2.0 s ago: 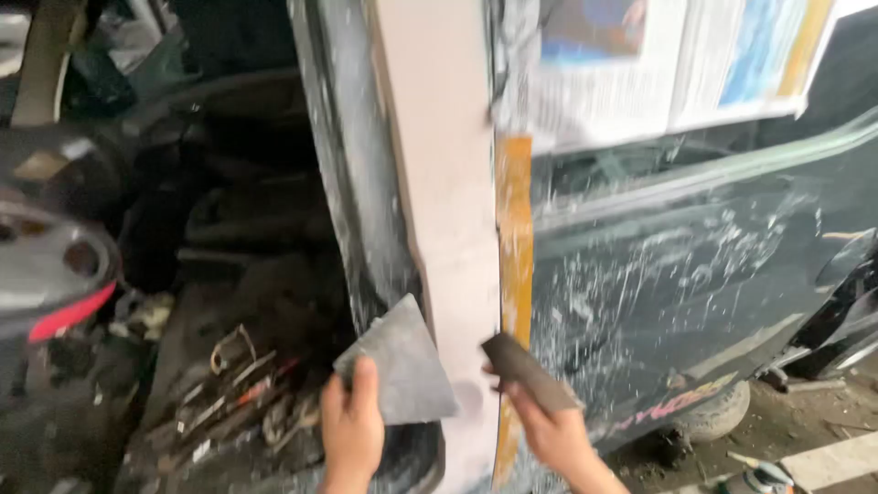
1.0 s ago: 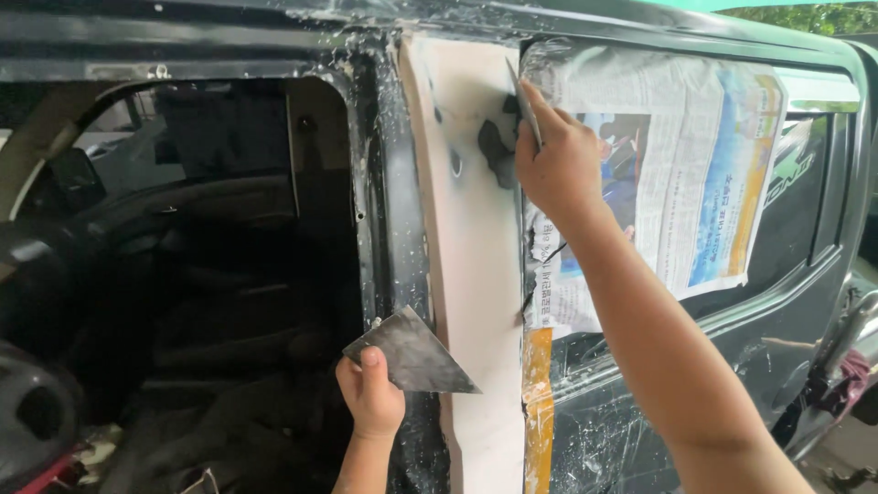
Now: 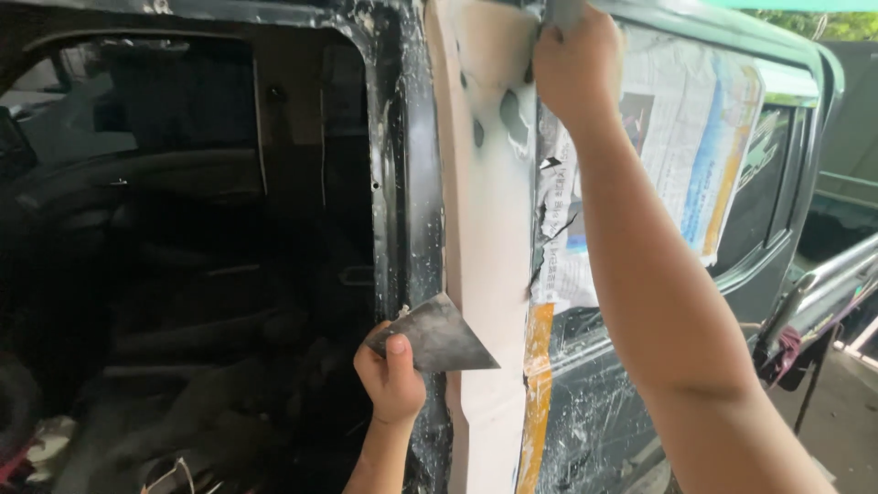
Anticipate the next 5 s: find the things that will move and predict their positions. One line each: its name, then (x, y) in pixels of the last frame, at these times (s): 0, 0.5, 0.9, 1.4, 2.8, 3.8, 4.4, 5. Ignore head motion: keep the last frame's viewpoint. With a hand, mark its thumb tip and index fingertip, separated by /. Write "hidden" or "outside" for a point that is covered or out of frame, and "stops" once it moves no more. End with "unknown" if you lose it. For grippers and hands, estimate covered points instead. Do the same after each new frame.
tapered metal putty scraper: (435, 339) (438, 340) (447, 336) (437, 463) outside outside outside outside
rectangular metal putty scraper: (562, 14) (558, 31) (677, 31) outside outside outside outside outside
left hand: (400, 340)/(413, 352) (402, 342)/(417, 339) (418, 339)/(423, 331) outside/(432, 458) outside outside outside outside
right hand: (554, 24)/(565, 30) (551, 56)/(556, 61) (631, 16)/(623, 18) outside outside outside outside outside

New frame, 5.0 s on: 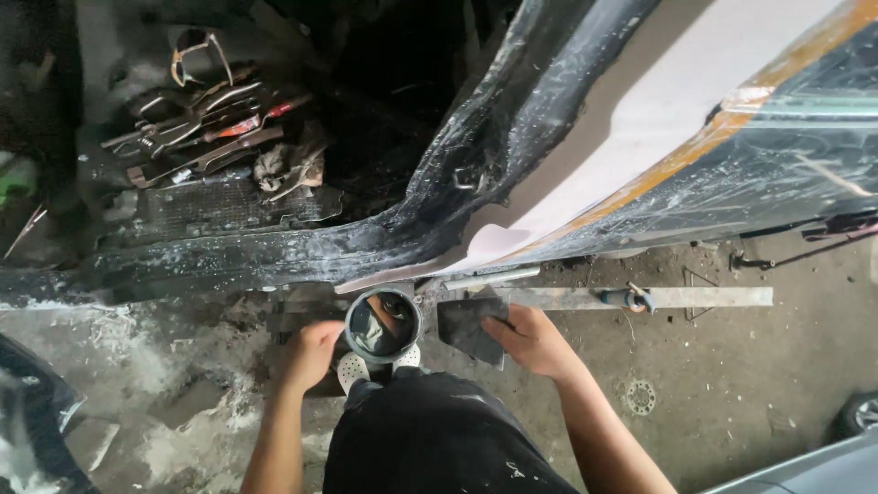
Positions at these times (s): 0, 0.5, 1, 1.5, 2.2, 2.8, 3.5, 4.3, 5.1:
tapered metal putty scraper: (473, 331) (451, 339) (379, 301) (333, 332) (418, 429) (439, 469) outside outside outside
rectangular metal putty scraper: (469, 324) (446, 333) (384, 300) (336, 348) (421, 418) (441, 465) outside outside outside
left hand: (338, 331)/(342, 324) (262, 432)/(243, 425) (285, 382)/(277, 404) (303, 388)/(299, 363) (393, 443)/(410, 409) (445, 491)/(432, 451) outside outside/(392, 490) outside
right hand: (486, 324)/(491, 327) (460, 333)/(460, 327) (398, 301)/(405, 305) (350, 322)/(332, 329) (426, 415)/(419, 404) outside/(438, 443) outside outside outside

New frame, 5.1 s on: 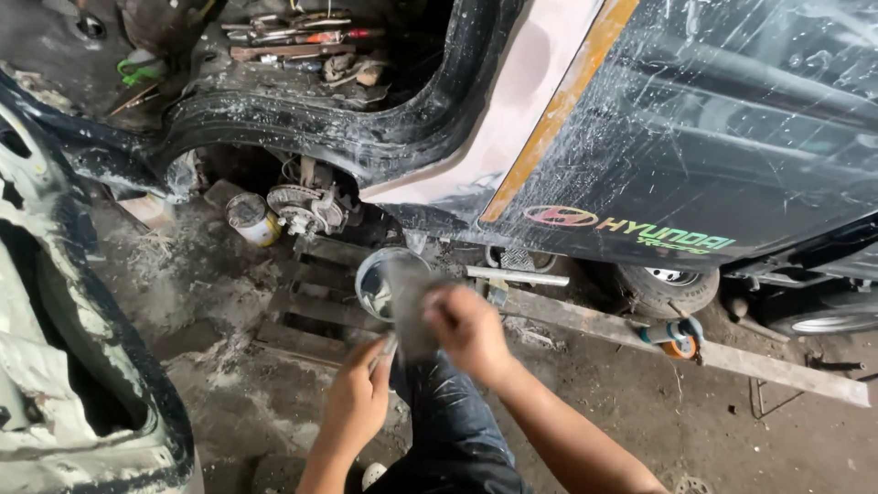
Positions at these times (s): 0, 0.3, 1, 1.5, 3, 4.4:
tapered metal putty scraper: (384, 354) (396, 362) (436, 375) (365, 405) (295, 350) (346, 370)
rectangular metal putty scraper: (412, 309) (413, 379) (441, 333) (383, 364) (405, 376) (360, 341)
left hand: (377, 355)/(373, 338) (375, 353)/(377, 350) (369, 358)/(361, 365) (365, 330)/(375, 318) (259, 395)/(287, 292) (341, 402)/(334, 327)
right hand: (429, 314)/(432, 302) (407, 375)/(396, 361) (458, 326)/(442, 331) (410, 369)/(393, 345) (415, 397)/(407, 352) (370, 392)/(346, 351)

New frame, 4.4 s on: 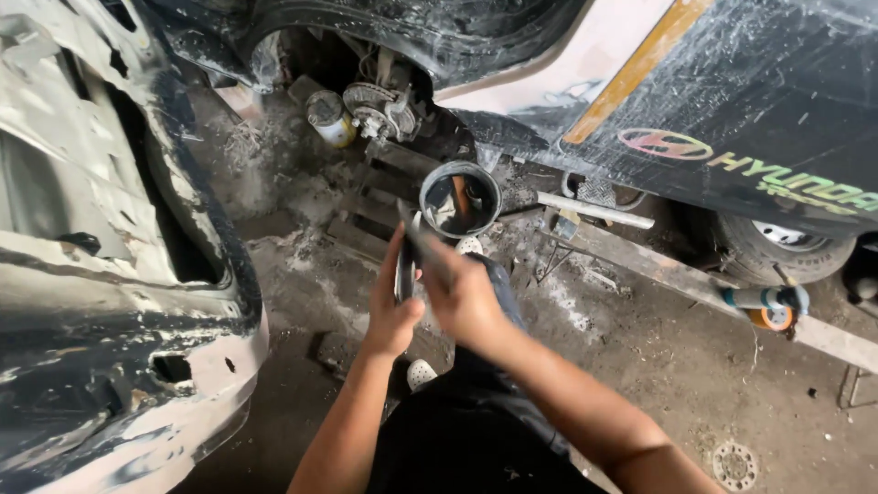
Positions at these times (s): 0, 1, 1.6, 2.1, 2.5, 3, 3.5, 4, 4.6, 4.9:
tapered metal putty scraper: (403, 269) (423, 281) (424, 269) (425, 306) (429, 250) (423, 276) (415, 301) (428, 332) (414, 378) (360, 378)
rectangular metal putty scraper: (420, 243) (446, 279) (456, 258) (453, 239) (407, 308) (509, 185) (469, 247) (452, 333) (417, 369) (360, 366)
left hand: (395, 297)/(397, 226) (409, 271)/(415, 248) (407, 292)/(420, 241) (414, 283)/(412, 282) (435, 289)/(430, 245) (416, 295)/(421, 262) (416, 305)/(420, 268) (382, 330)/(389, 322) (390, 366)/(390, 363) (298, 424)/(300, 426)
right hand: (423, 294)/(405, 250) (443, 303)/(439, 260) (447, 274)/(450, 233) (464, 262)/(463, 214) (439, 322)/(408, 275) (500, 214)/(501, 178) (478, 258)/(491, 209) (448, 338)/(447, 333) (424, 373)/(451, 358) (361, 364)/(388, 349)

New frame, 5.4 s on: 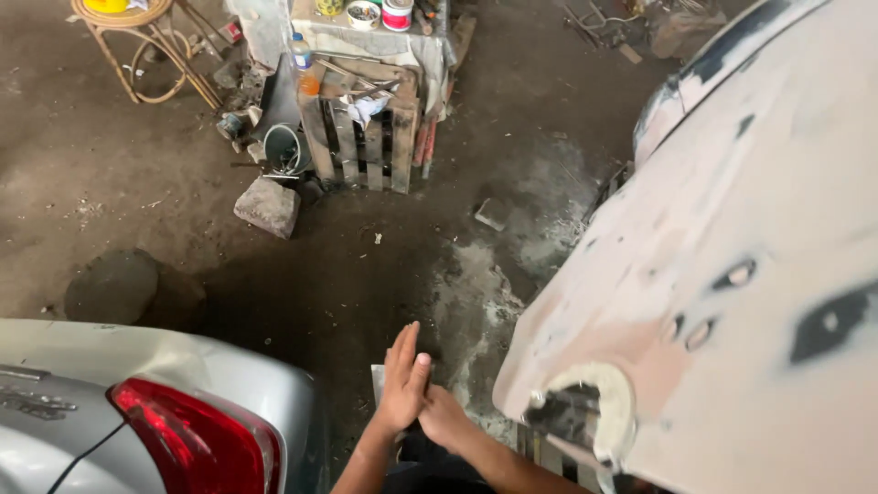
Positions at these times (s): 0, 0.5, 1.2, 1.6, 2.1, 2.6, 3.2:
tapered metal putty scraper: (478, 415) (442, 365) (420, 185) (271, 85) outside (106, 29) outside
rectangular metal putty scraper: (485, 415) (446, 367) (417, 188) (268, 93) (193, 1) (109, 29) outside
left hand: (426, 359)/(412, 326) (393, 299)/(387, 302) (419, 207)/(404, 171) (296, 86)/(292, 47) outside outside outside
right hand: (410, 396)/(406, 399) (452, 384)/(462, 404) (430, 195)/(418, 195) (313, 100)/(318, 90) (222, 17)/(203, 26) (121, 37)/(124, 37) outside

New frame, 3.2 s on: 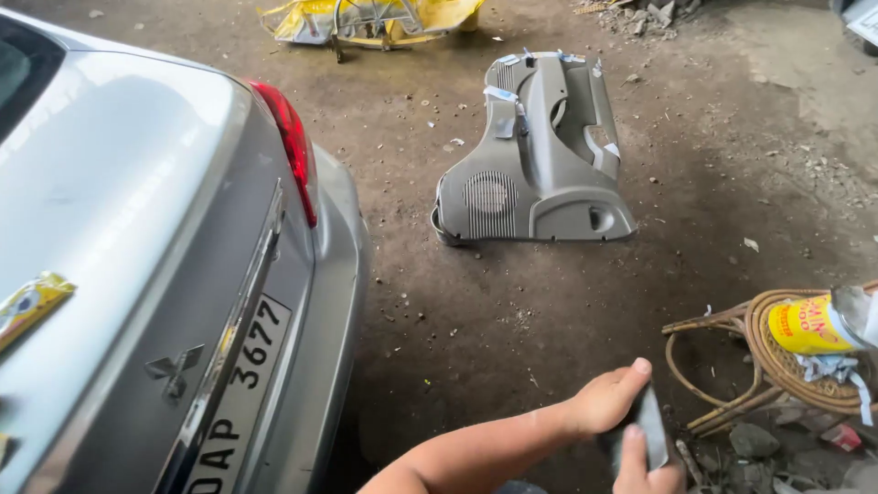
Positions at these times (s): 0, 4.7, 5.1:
tapered metal putty scraper: (641, 429) (826, 205) (760, 238)
rectangular metal putty scraper: (645, 432) (846, 205) (788, 241)
left hand: (654, 372)/(653, 387) (844, 221)/(841, 220) (831, 218)/(854, 197)
right hand: (640, 422)/(654, 429) (841, 233)/(856, 220) (772, 275)/(759, 280)

